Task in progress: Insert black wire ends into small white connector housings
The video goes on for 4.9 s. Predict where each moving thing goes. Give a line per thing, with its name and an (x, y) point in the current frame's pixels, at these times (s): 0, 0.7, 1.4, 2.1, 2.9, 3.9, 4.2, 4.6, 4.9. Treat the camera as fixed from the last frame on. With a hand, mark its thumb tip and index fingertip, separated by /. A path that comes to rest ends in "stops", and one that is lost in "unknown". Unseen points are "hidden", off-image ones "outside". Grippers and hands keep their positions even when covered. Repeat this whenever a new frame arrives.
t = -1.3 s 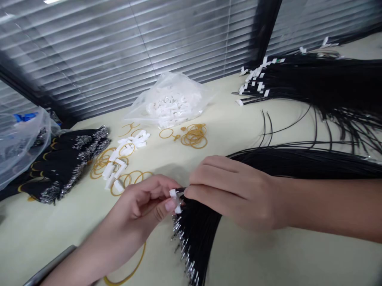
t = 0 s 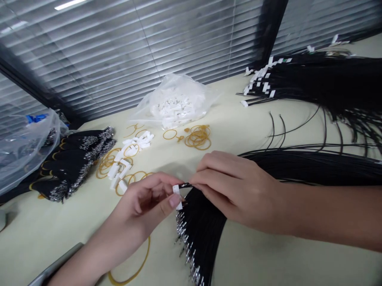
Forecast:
small white connector housing: (177, 196) (182, 202) (175, 189) (173, 187) (179, 195) (180, 200) stops
few thin black wires: (187, 185) (188, 192) (186, 176) (185, 174) (188, 182) (188, 187) (189, 188) (190, 191) (190, 192)
left hand: (182, 194)/(184, 188) (186, 198)/(186, 199) (179, 189)/(181, 178) (178, 186)/(177, 179) (183, 193)/(183, 187) (184, 198)/(185, 189) (186, 198)/(189, 192) (187, 198)/(188, 192) (187, 197)/(187, 195)
right hand: (207, 179)/(196, 188) (202, 191)/(199, 200) (202, 207)/(204, 211) (199, 186)/(197, 190) (201, 187)/(200, 191) (199, 194)/(201, 199) (199, 194)/(204, 201) (200, 197)/(204, 203) (200, 197)/(205, 203)

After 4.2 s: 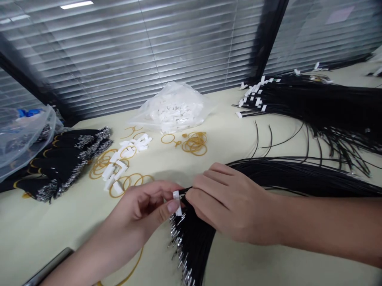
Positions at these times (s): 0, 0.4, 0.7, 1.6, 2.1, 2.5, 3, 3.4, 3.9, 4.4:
small white connector housing: (177, 202) (178, 203) (178, 204) (177, 202) (177, 203) (176, 203) (177, 206) (178, 209) (179, 216) (182, 217)
left hand: (182, 200)/(184, 195) (183, 201)/(184, 195) (183, 200)/(183, 198) (182, 200)/(181, 197) (182, 201)/(182, 197) (182, 201)/(183, 196) (181, 201)/(182, 198) (184, 205)/(185, 209) (185, 216)/(183, 219) (183, 214)/(187, 218)
right hand: (194, 197)/(199, 204) (195, 200)/(199, 206) (196, 201)/(199, 207) (196, 198)/(197, 204) (196, 199)/(194, 204) (195, 199)/(196, 203) (197, 200)/(191, 206) (195, 207)/(180, 209) (194, 207)/(183, 218) (193, 211)/(185, 218)

